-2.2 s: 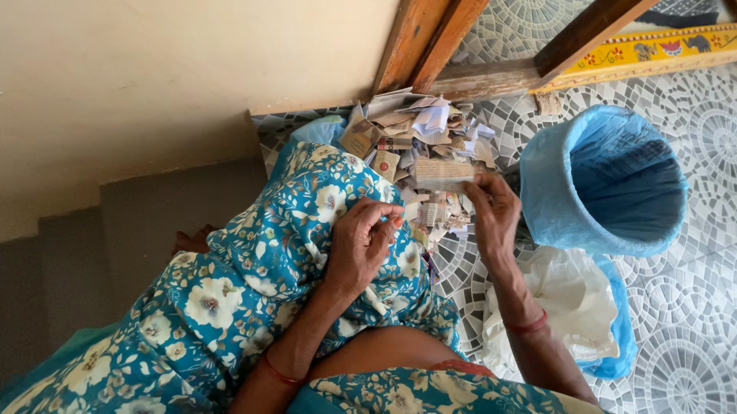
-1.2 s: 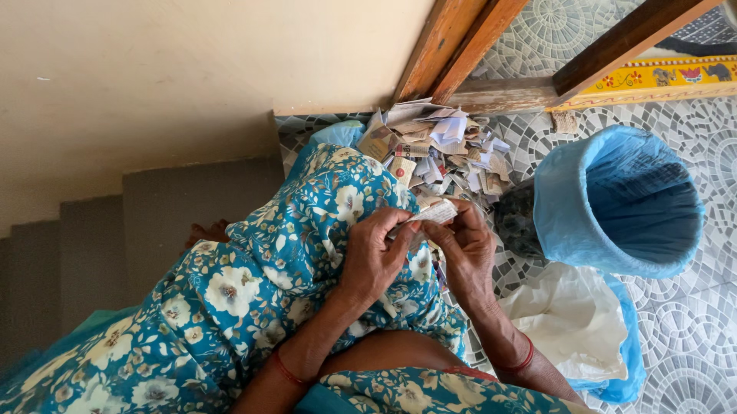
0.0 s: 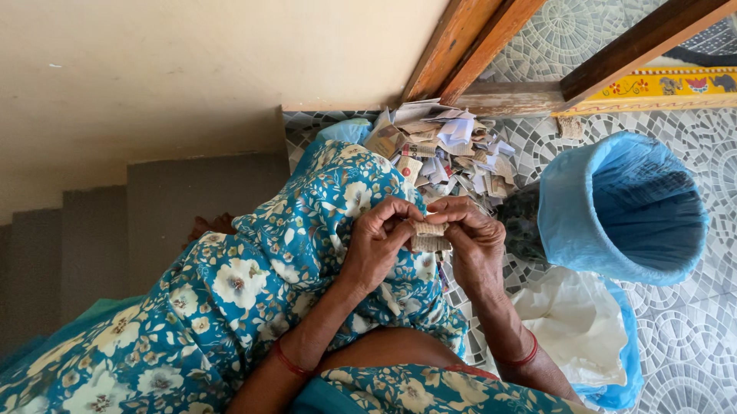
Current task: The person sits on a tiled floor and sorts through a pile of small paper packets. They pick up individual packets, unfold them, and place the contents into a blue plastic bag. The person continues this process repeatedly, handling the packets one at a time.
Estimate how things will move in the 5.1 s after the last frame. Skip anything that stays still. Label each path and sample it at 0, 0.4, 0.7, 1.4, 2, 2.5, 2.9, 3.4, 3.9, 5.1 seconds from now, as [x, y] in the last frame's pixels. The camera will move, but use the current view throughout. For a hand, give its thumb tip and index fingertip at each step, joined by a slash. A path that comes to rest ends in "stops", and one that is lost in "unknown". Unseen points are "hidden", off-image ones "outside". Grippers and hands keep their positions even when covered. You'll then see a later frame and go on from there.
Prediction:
ribbed brown cardboard strip: [431, 235] [428, 229] [428, 225] [428, 226] [428, 218] [425, 218] [427, 218] [427, 217] [431, 211] hidden
left hand: [417, 220]/[420, 218] [411, 219]/[420, 216] [421, 222]/[419, 217] [419, 221]/[418, 220] [417, 222]/[419, 215] [410, 221]/[422, 217] [413, 219]/[415, 215] [414, 217]/[412, 217] [410, 214]/[411, 209] [409, 211]/[414, 199]
right hand: [440, 229]/[432, 219] [437, 222]/[437, 201] [433, 224]/[440, 207] [433, 221]/[433, 216] [435, 224]/[435, 214] [436, 218]/[435, 201] [430, 224]/[433, 207] [428, 222]/[427, 215] [427, 218]/[424, 210] [448, 208]/[460, 210]

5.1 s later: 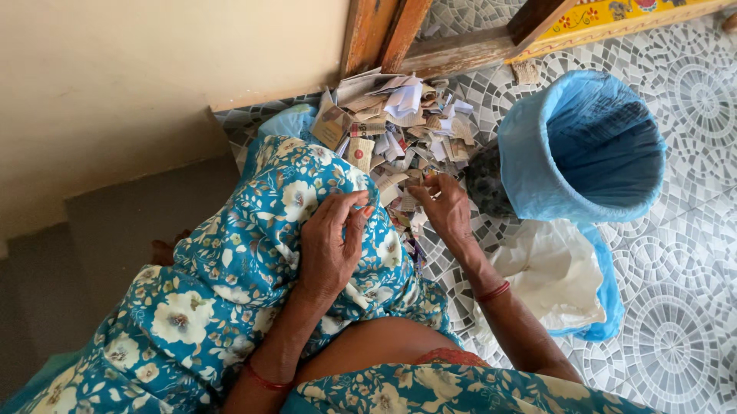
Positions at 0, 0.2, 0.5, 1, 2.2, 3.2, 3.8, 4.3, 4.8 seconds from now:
small pale cardboard scrap: hidden hidden [432, 177] [388, 215] [383, 203] [387, 215] [379, 214] [386, 211] hidden
left hand: [360, 207]/[365, 193] [359, 205]/[364, 192] [361, 207]/[365, 194] [380, 219]/[380, 210] [374, 219]/[367, 179] [376, 224]/[375, 214] [371, 216]/[366, 215] [373, 217]/[371, 211] [376, 212]/[376, 206]
right hand: [413, 190]/[426, 189] [412, 195]/[425, 196] [432, 185]/[430, 188] [400, 217]/[399, 214] [387, 222]/[389, 194] [391, 227]/[397, 193] [379, 228]/[379, 207] [389, 217]/[392, 209] [556, 155]/[571, 139]

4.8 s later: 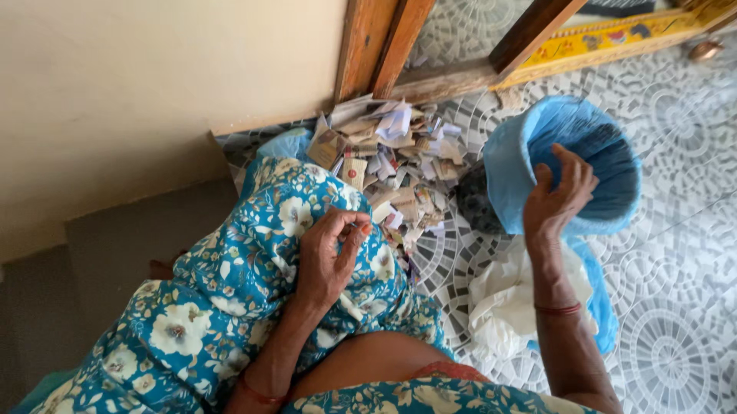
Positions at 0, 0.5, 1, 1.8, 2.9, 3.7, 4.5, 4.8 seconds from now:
folded brown cardboard packet: hidden [403, 199] [402, 199] [399, 209] [378, 228] [373, 223] [361, 219] [369, 224]
left hand: [365, 224]/[365, 218] [362, 222]/[363, 219] [357, 224]/[361, 218] [366, 231]/[362, 212] [362, 230]/[359, 227] [370, 239]/[358, 197] [338, 220]/[365, 216] [343, 223]/[363, 202]
right hand: [537, 161]/[549, 146] [414, 198]/[420, 195] [420, 195]/[422, 193] [418, 205]/[416, 198] [391, 228]/[393, 218] [390, 230]/[393, 201] [377, 236]/[379, 209] [380, 230]/[384, 205]

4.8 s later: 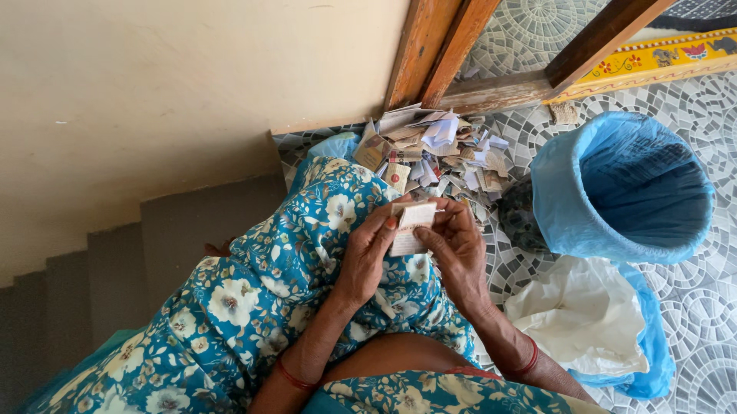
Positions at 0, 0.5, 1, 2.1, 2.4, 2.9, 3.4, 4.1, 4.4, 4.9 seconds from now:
folded brown cardboard packet: [411, 227] [412, 230] [410, 234] [408, 229] [406, 225] [406, 226] [402, 227] [446, 208] [618, 165] hidden
left hand: [388, 222]/[408, 204] [402, 228]/[403, 217] [398, 232]/[400, 221] [402, 231]/[402, 221] [400, 228]/[398, 218] [398, 229]/[400, 221] [393, 226]/[395, 218] [405, 230]/[403, 208] [397, 223]/[398, 208] [400, 223]/[402, 209]
right hand: [420, 233]/[426, 210] [423, 233]/[420, 221] [426, 231]/[424, 217] [419, 237]/[422, 217] [415, 231]/[416, 218] [411, 230]/[410, 221] [414, 228]/[413, 221] [460, 205]/[456, 200] [625, 164]/[638, 161] [503, 187]/[503, 178]

